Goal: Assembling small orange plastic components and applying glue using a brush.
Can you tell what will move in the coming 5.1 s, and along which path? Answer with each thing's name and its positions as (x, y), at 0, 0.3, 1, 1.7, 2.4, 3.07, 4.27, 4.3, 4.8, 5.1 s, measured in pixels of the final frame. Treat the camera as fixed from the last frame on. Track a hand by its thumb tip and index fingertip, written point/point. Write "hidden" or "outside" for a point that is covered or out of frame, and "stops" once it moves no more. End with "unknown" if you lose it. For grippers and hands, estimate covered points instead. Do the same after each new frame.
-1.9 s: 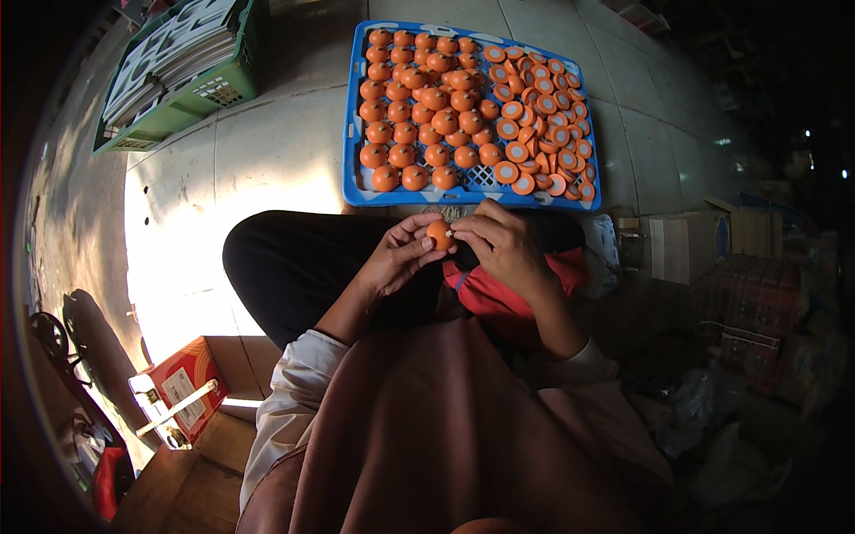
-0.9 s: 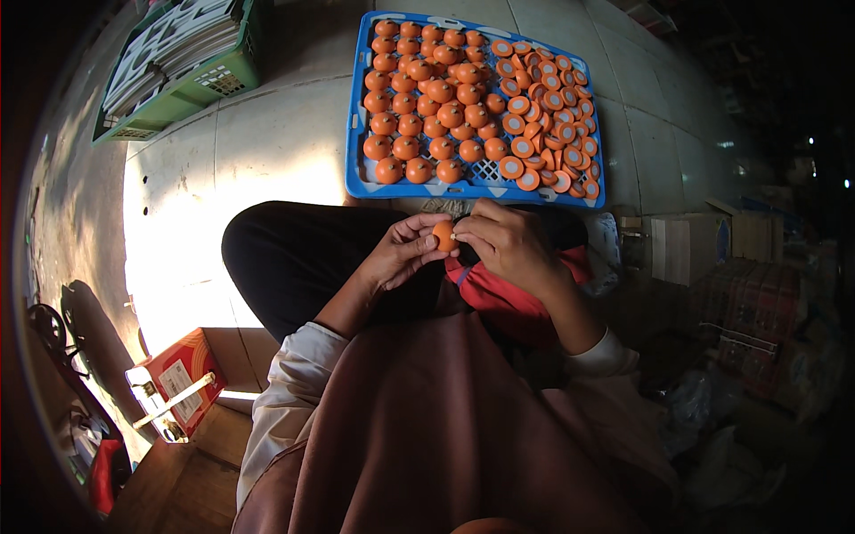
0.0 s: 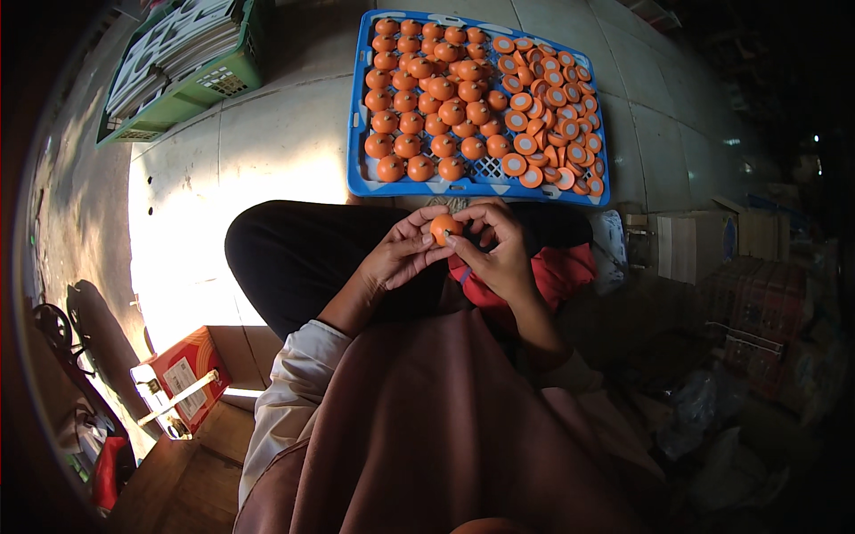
orange dome-shaped piece: (445, 230) (443, 230) (436, 219) (440, 224) (437, 230) (434, 227) (420, 218) stops
left hand: (431, 233)/(445, 209) (430, 237)/(442, 209) (423, 222)/(439, 197) (431, 225)/(445, 203) (423, 227)/(445, 219) (415, 211)/(453, 218) (403, 217)/(450, 204) stops
right hand: (452, 241)/(461, 221) (454, 238)/(459, 221) (463, 232)/(450, 219) (494, 229)/(485, 224) (445, 248)/(451, 210) (431, 238)/(440, 204) (408, 273)/(428, 214) (409, 272)/(429, 213) (423, 259)/(447, 207) (433, 267)/(454, 212)

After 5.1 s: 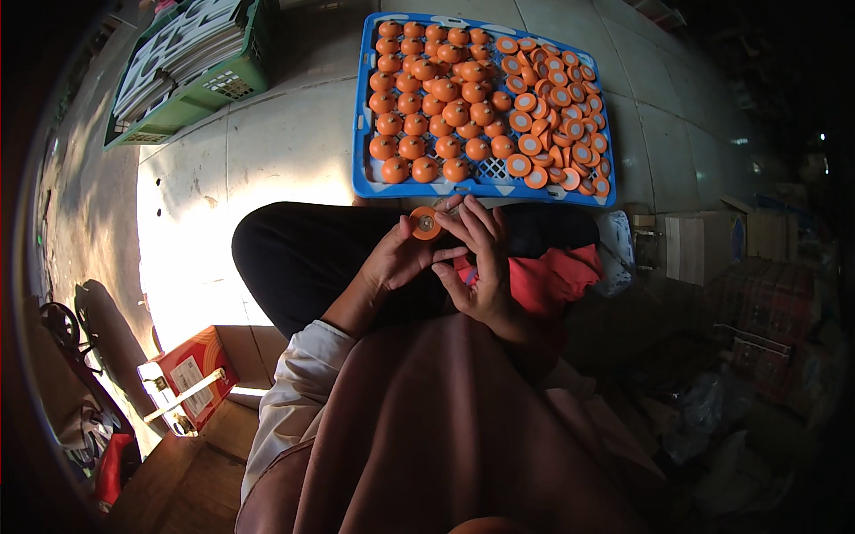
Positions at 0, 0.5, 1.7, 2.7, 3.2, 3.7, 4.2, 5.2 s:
orange dome-shaped piece: (425, 223) (435, 236) (496, 171) stops
red cloth: (542, 280) (542, 280) (542, 280) (544, 268) (552, 267) (555, 315) (562, 331) (575, 386)
left hand: (401, 215)/(455, 204) (416, 222)/(450, 220) (418, 214)/(459, 210) (432, 235)/(453, 212) (458, 254)/(454, 216) (478, 307)/(494, 275) (469, 309)/(474, 291) (490, 353)/(486, 320)
right hand: (436, 267)/(457, 213) (432, 246)/(438, 185) (493, 184)/(513, 163) (465, 240)/(470, 238) (468, 244)/(468, 238) (496, 297)/(500, 289) (480, 324)/(488, 295) (577, 364)/(583, 360)

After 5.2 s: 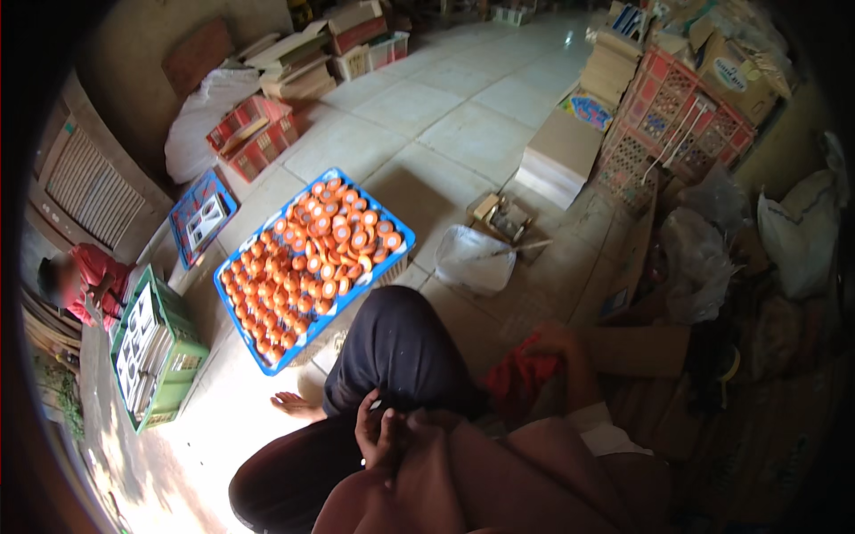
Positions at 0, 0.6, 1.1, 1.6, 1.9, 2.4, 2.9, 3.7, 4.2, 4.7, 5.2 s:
wooden glue brush: (512, 250) (512, 250) (512, 250) (512, 250) (512, 250) (502, 252) (453, 281) stops
left hand: (391, 412)/(377, 394) (418, 392)/(409, 371) (399, 408)/(391, 388) (359, 421)/(357, 406) (369, 393)/(369, 385) (402, 397)/(403, 390) (400, 388)/(401, 389) stops
right hand: (527, 356)/(537, 347) (528, 368)/(536, 360) (488, 346)/(496, 345) (498, 313)/(505, 317) (557, 262)/(558, 264) (536, 249)/(537, 245) (525, 293)/(529, 288) (510, 279)/(508, 280) (506, 279)/(506, 280) (508, 284)/(507, 283) (501, 294)/(502, 289)

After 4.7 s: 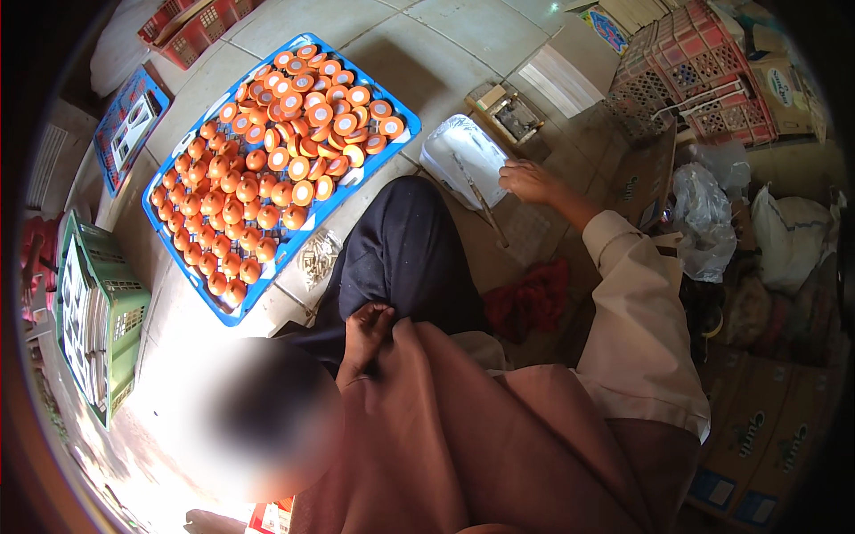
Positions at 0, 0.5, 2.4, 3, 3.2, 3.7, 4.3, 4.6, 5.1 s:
white plastic glue tub: (466, 162) (469, 162) (492, 178) stops
left hand: (389, 311)/(389, 310) (388, 311)/(389, 311) (470, 223)/(471, 223) (473, 223)/(468, 223) (482, 224)/(469, 223) stops
right hand: (513, 190)/(512, 189) (504, 200)/(507, 196) (488, 223)/(487, 223) (489, 219)/(490, 218) (488, 221)/(490, 220) (491, 215)/(493, 213) (491, 210)/(485, 208) (480, 215)/(478, 217) (478, 214)/(478, 215)

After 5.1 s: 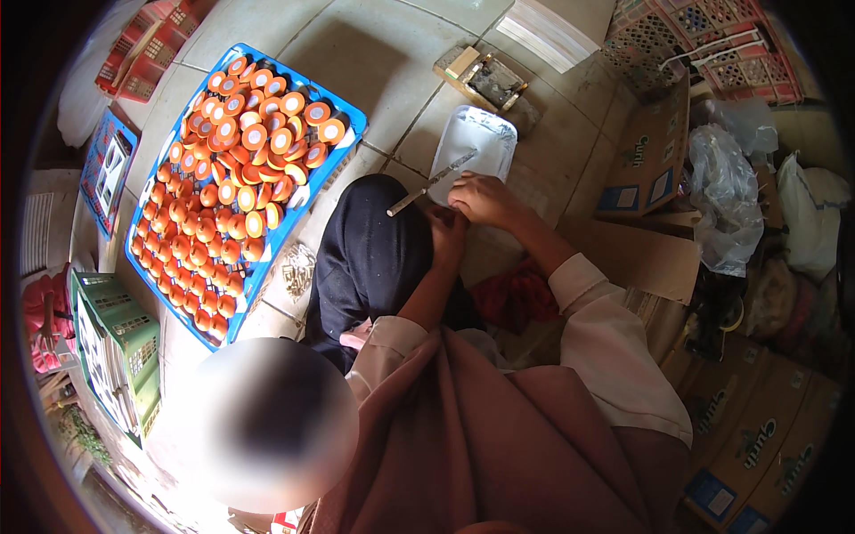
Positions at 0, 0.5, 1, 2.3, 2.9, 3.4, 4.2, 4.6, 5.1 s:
white plastic glue tub: (474, 155) (473, 155) (474, 155) (490, 161) (483, 168) stops
white scrap of dried glue: hidden hidden hidden hidden (498, 189) (544, 168) (523, 130) (520, 167) (512, 176)
right hand: (457, 202)/(458, 203) (471, 191)/(470, 194) (461, 204)/(460, 205) (457, 198)/(459, 198) (509, 182)/(509, 181) (559, 160)/(556, 159) (544, 124)/(533, 120) (511, 191)/(512, 193) (518, 202)/(515, 198)

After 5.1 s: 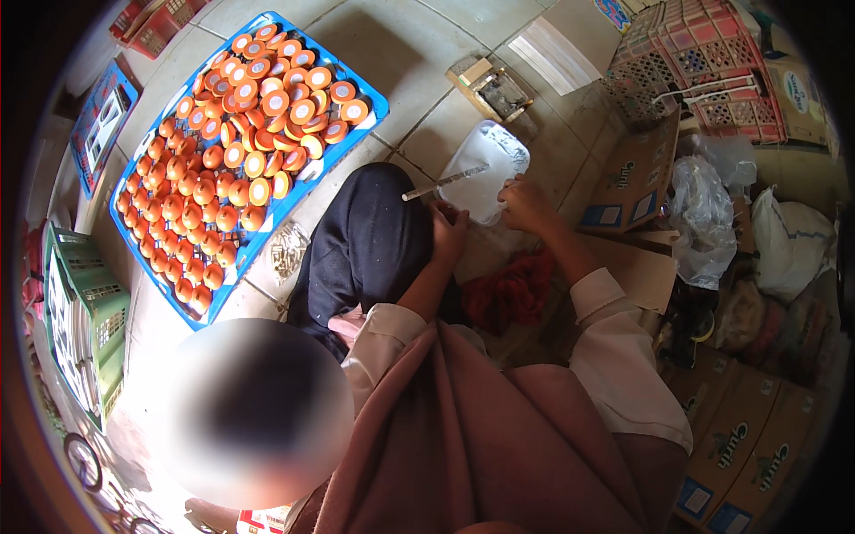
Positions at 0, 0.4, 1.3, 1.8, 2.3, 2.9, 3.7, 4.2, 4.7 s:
white plastic glue tub: (482, 172) (483, 172) (481, 170) (493, 183) (494, 182) (469, 212) hidden hidden hidden
white scrap of dried glue: (509, 183) (511, 179) (529, 147) (539, 128) (555, 151) (456, 154) (207, 128) hidden hidden
left hand: (468, 212)/(449, 203) (468, 212)/(449, 203) (466, 216)/(447, 207) (469, 217)/(451, 208) (472, 217)/(453, 203) (410, 310)/(411, 280) (279, 311)/(299, 289) (306, 290)/(303, 269) (156, 389)/(167, 378)
right hand: (512, 208)/(509, 204) (510, 203)/(507, 199) (508, 188)/(510, 189) (546, 132)/(548, 131) (557, 154)/(562, 152) (475, 158)/(470, 147) (214, 119)/(211, 112) unknown

